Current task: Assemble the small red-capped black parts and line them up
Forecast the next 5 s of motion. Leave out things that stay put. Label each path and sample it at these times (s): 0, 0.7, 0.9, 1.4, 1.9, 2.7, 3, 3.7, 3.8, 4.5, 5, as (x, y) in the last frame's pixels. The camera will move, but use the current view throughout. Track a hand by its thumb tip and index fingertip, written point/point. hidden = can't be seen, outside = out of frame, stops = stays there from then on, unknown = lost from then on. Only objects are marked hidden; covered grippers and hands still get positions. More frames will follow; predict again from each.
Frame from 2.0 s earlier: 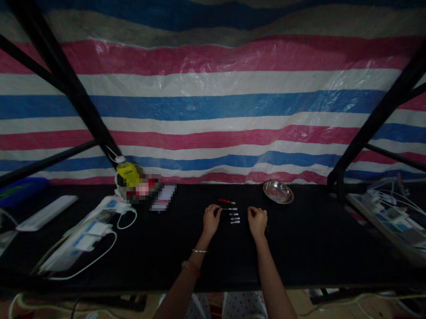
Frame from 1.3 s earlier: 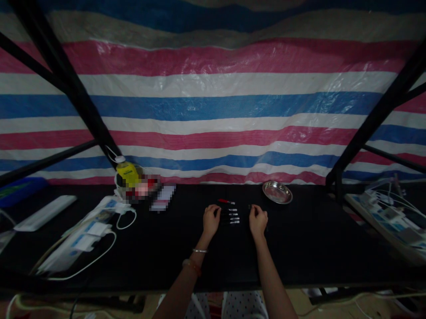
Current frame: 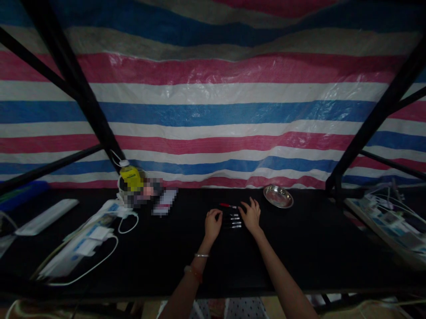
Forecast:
red pen: (228, 206) (241, 198) (237, 200) (228, 206) (226, 209) (225, 210) (226, 210) (227, 209) (227, 209) (227, 210) (229, 212)
red pen cap: hidden hidden hidden hidden (234, 211) (256, 211) (255, 211) (253, 213) (253, 212) hidden hidden
left hand: (221, 213)/(223, 213) (217, 209)/(217, 209) (217, 208)/(218, 208) (221, 209)/(218, 203) (221, 210)/(221, 205) (219, 211)/(219, 209) (218, 211)/(220, 210) (222, 213)/(223, 207) (221, 213)/(224, 208) stops
right hand: (241, 207)/(242, 203) (243, 204)/(242, 204) (241, 206)/(240, 206) (235, 210)/(233, 211) (234, 211)/(233, 209) (255, 209)/(254, 208) stops

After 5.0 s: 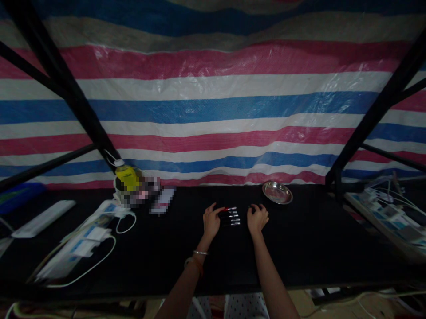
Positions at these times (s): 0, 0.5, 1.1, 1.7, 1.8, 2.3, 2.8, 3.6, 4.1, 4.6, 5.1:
black pen cap: hidden hidden hidden hidden hidden (258, 223) (258, 223) (256, 224) (251, 228) (232, 235) (241, 224)
left hand: (215, 215)/(224, 207) (212, 212)/(217, 204) (215, 211)/(217, 207) (229, 227)/(232, 219) (236, 232)/(240, 224) (248, 248)/(256, 236) (242, 249)/(251, 245) (244, 248)/(251, 244) (236, 237)/(239, 231) (230, 238)/(233, 236) (238, 229)/(239, 226)
right hand: (252, 209)/(252, 205) (248, 211)/(254, 203) (256, 224)/(258, 216) (255, 232)/(249, 223) (255, 236)/(248, 225) (253, 244)/(248, 242) (248, 245)/(247, 242) (257, 224)/(255, 223) (254, 232)/(252, 226) (235, 235)/(233, 234) (244, 223)/(244, 221)

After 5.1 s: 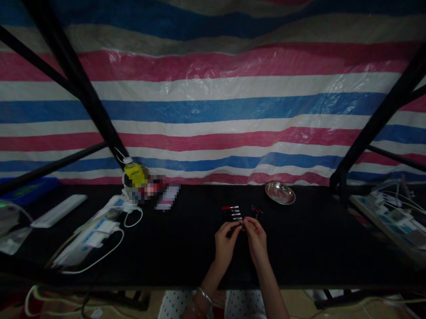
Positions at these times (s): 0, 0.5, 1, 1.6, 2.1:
left hand: (239, 227)/(240, 225) (241, 220)/(244, 221) (247, 232)/(249, 231) (246, 233)/(246, 241) (244, 231)/(240, 239)
right hand: (245, 222)/(245, 220) (247, 221)/(248, 217) (248, 227)/(246, 219) (245, 229)/(242, 222) (245, 232)/(241, 225)

